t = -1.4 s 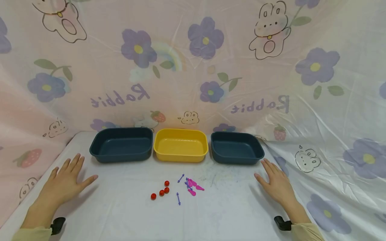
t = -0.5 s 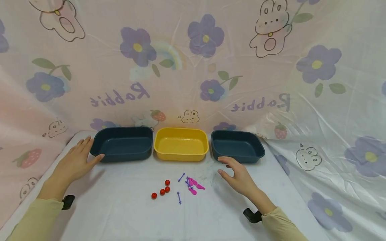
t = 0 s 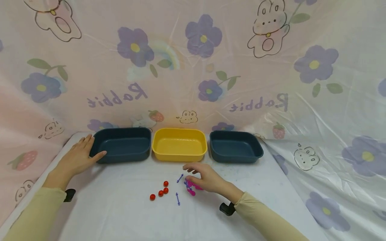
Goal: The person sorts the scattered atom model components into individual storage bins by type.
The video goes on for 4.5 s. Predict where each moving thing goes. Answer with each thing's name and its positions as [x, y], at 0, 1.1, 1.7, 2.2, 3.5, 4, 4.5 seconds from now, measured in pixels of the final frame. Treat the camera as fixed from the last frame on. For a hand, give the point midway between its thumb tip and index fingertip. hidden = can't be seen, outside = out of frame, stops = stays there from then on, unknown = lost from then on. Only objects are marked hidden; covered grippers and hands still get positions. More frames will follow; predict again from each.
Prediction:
red atom ball: [166, 183] [165, 183] [165, 184] [165, 175] [140, 143] [134, 142] [133, 144]
right hand: [186, 175] [165, 185] [165, 186] [165, 177] [140, 144] [133, 142] [132, 144]

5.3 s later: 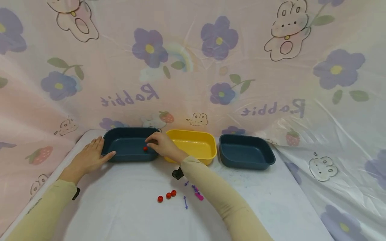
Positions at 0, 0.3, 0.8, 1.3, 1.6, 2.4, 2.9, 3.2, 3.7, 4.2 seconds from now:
red atom ball: [174, 193] [174, 193] [174, 193] [174, 193] [174, 193] [175, 194] [173, 190] [170, 183] [161, 165] [153, 147]
right hand: [146, 145] [155, 147] [170, 166] [173, 189] [174, 195] [175, 197] [174, 193] [170, 185] [161, 167] [154, 148]

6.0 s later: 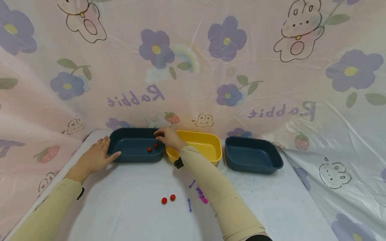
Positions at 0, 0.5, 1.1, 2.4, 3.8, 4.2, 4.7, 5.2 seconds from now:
red atom ball: [173, 197] [173, 197] [173, 197] [174, 198] [171, 188] [168, 170] [162, 153] [157, 141]
right hand: [156, 137] [157, 141] [165, 155] [174, 200] [171, 190] [168, 173] [163, 154] [157, 141]

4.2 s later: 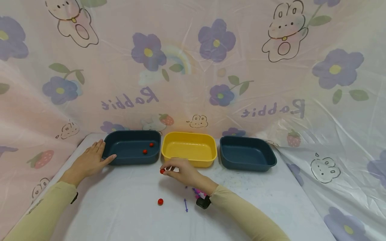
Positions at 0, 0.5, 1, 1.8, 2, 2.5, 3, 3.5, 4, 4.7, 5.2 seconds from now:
red atom ball: [162, 171] [157, 154] [151, 142] [151, 139] [151, 139] [155, 145] stops
right hand: [163, 174] [157, 155] [152, 142] [151, 138] [151, 138] [152, 138] [157, 149] [160, 166] [161, 190] [161, 206] [162, 206]

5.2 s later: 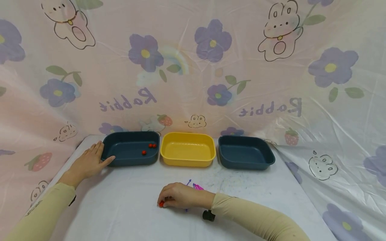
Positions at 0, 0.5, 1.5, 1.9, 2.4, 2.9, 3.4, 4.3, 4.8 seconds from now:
red atom ball: [161, 204] [161, 205] [157, 185] [155, 171] [150, 159] [146, 147] [148, 141] [150, 148] [150, 148]
right hand: [161, 207] [161, 207] [158, 188] [155, 173] [149, 160] [146, 148] [148, 141] [148, 140] [152, 142]

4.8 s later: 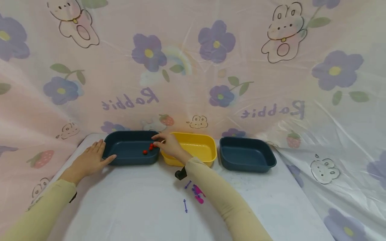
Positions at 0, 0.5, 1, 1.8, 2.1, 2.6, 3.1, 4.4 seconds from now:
pink plastic orbital lobe piece: hidden [208, 195] [208, 195] [208, 195] [208, 195] [208, 195] [209, 196] [209, 187]
right hand: [153, 142] [168, 142] [192, 156] [212, 190] [213, 196] [212, 199] [212, 199] [212, 190]

